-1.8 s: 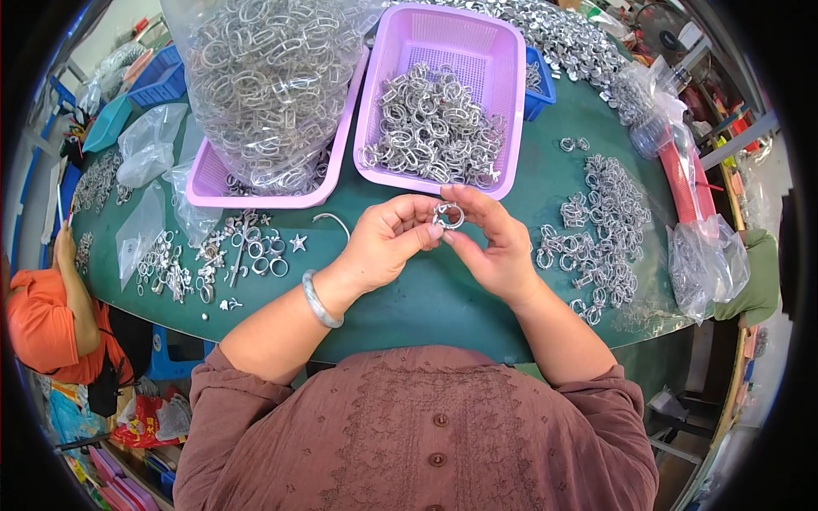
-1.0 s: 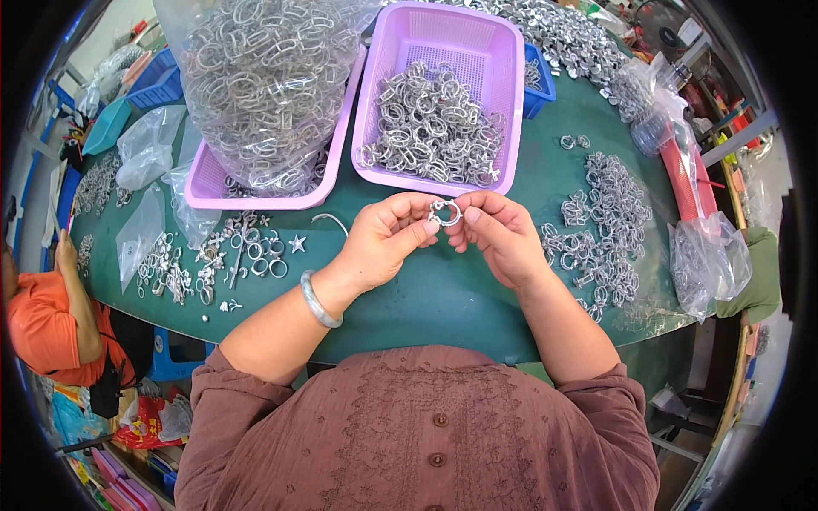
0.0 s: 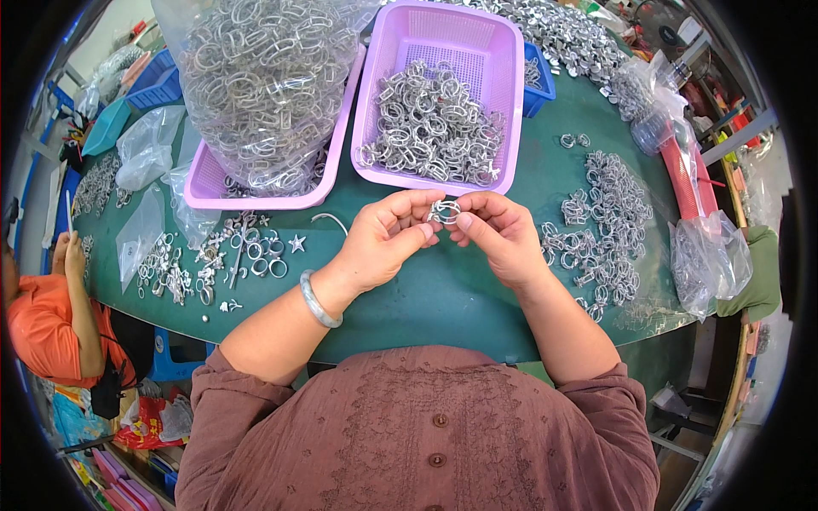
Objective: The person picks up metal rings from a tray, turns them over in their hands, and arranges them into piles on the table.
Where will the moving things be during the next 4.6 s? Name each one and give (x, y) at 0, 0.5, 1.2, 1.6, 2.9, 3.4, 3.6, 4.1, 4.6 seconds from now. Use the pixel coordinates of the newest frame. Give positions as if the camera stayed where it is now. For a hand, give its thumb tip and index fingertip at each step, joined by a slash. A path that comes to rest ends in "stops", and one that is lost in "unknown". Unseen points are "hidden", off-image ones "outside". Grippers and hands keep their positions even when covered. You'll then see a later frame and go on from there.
silver metal ring: (445, 212) (443, 214) (440, 214) (439, 217) (433, 234) (432, 235) (433, 235) (435, 240) (485, 208)
left hand: (432, 226)/(442, 194) (425, 214)/(440, 198) (421, 207)/(438, 200) (419, 206)/(439, 206) (428, 212)/(436, 229) (427, 213)/(436, 227) (427, 214)/(436, 225) (430, 220)/(439, 226) (434, 238)/(448, 220)
right hand: (461, 218)/(454, 207) (457, 225)/(451, 209) (459, 223)/(451, 207) (464, 216)/(452, 208) (448, 235)/(448, 228) (450, 235)/(447, 230) (450, 235)/(447, 230) (450, 238)/(447, 235) (497, 205)/(495, 195)

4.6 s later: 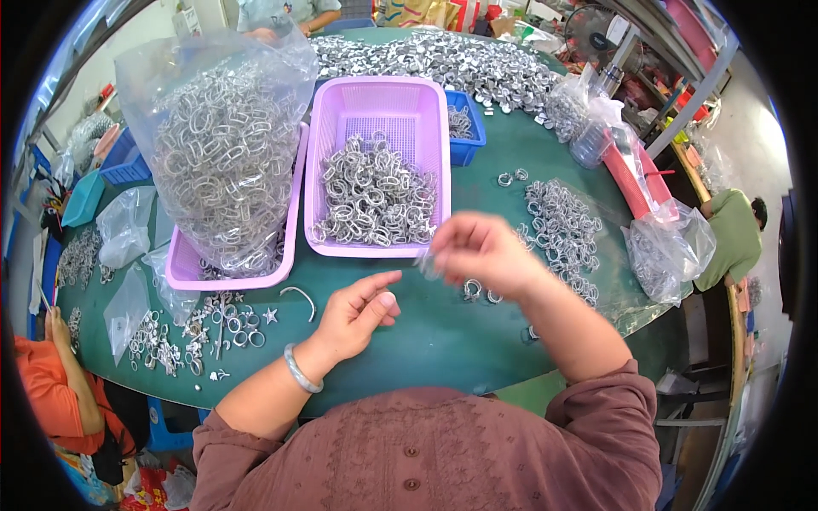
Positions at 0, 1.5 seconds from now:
silver metal ring with ornament: (505, 179) (399, 288)
right hand: (438, 260)/(436, 251) (415, 300)/(388, 256)

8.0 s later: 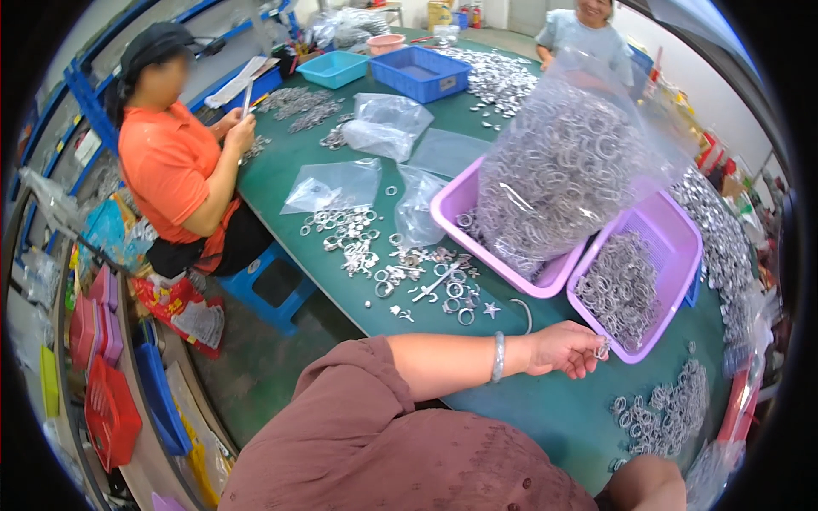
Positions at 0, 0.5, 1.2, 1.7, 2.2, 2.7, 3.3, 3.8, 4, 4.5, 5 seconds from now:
left hand: (601, 338)/(602, 356) (601, 339)/(602, 357) (601, 340)/(603, 359) (591, 338)/(598, 357) (589, 334)/(596, 351) (584, 340)/(591, 359) (586, 336)/(592, 355) (587, 361)/(598, 349) (583, 368)/(600, 345) (582, 357)/(607, 340) (582, 363)/(605, 346)

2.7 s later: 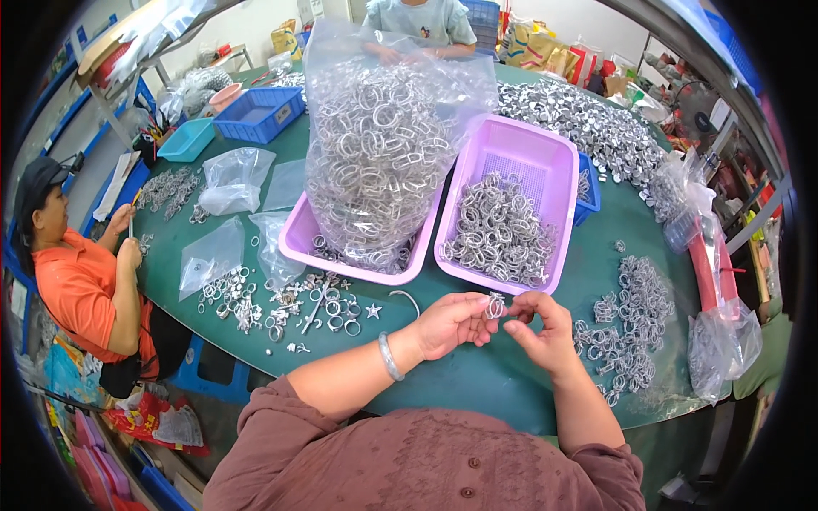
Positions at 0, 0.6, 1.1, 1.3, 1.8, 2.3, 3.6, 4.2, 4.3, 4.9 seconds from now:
left hand: (482, 297)/(501, 310) (480, 293)/(497, 307) (493, 316)/(502, 299) (493, 323)/(503, 294) (488, 314)/(507, 287) (491, 320)/(507, 294) (507, 333)/(514, 318) (493, 340)/(503, 326) stops
right hand: (505, 326)/(517, 302) (492, 325)/(508, 301) (498, 322)/(505, 295) (502, 320)/(505, 293) (503, 314)/(508, 300) (502, 314)/(509, 310) (615, 202)/(617, 192) (636, 255)/(635, 242) (625, 251)/(625, 238) (624, 265)/(627, 260)

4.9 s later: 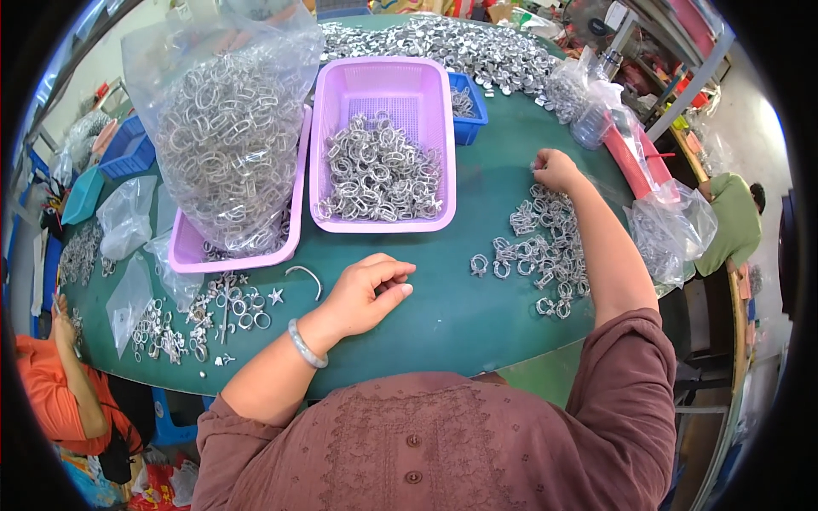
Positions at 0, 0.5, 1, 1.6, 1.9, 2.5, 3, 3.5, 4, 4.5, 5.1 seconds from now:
silver metal ring with ornament: (536, 164) (528, 153) (396, 259) (390, 250) (391, 249) (391, 247) stops
left hand: (407, 290)/(412, 272) (407, 287)/(415, 269) (386, 254)/(403, 256) (377, 247)/(395, 251) (376, 247)/(393, 249) (375, 245)/(392, 253) (375, 245)/(391, 257) unknown
right hand: (537, 174)/(539, 169) (533, 162)/(530, 158) (410, 263)/(407, 255) (406, 256)/(401, 243) (406, 255)/(401, 243) (405, 253)/(401, 241) (406, 252)/(400, 241) (405, 253)/(400, 241) (407, 252)/(401, 242) (405, 256)/(404, 246) (405, 255)/(408, 235)

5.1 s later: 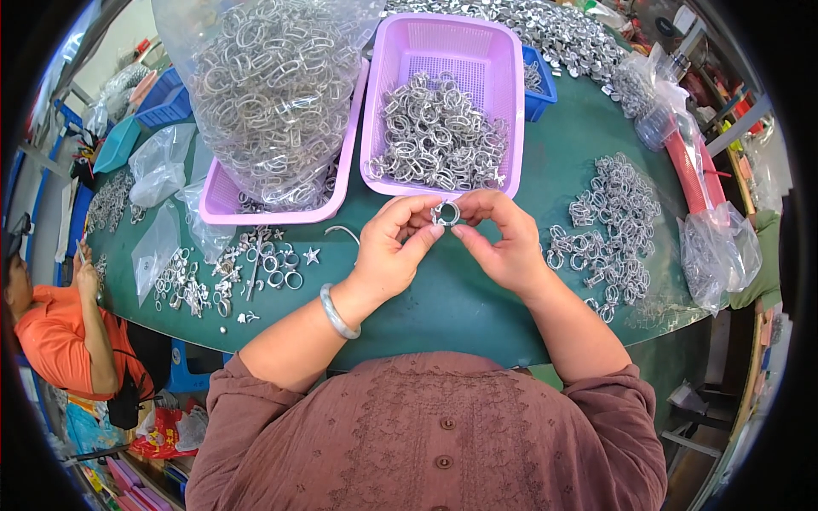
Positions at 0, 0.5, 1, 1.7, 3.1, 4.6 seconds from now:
left hand: (439, 232)/(440, 200) (436, 228)/(438, 195) (435, 226)/(438, 192) (435, 227)/(438, 191) (434, 225)/(434, 184) (424, 213)/(434, 227)
right hand: (458, 229)/(465, 207) (464, 225)/(467, 201) (465, 225)/(467, 202) (466, 225)/(467, 204) (467, 223)/(467, 209) (469, 210)/(460, 213)

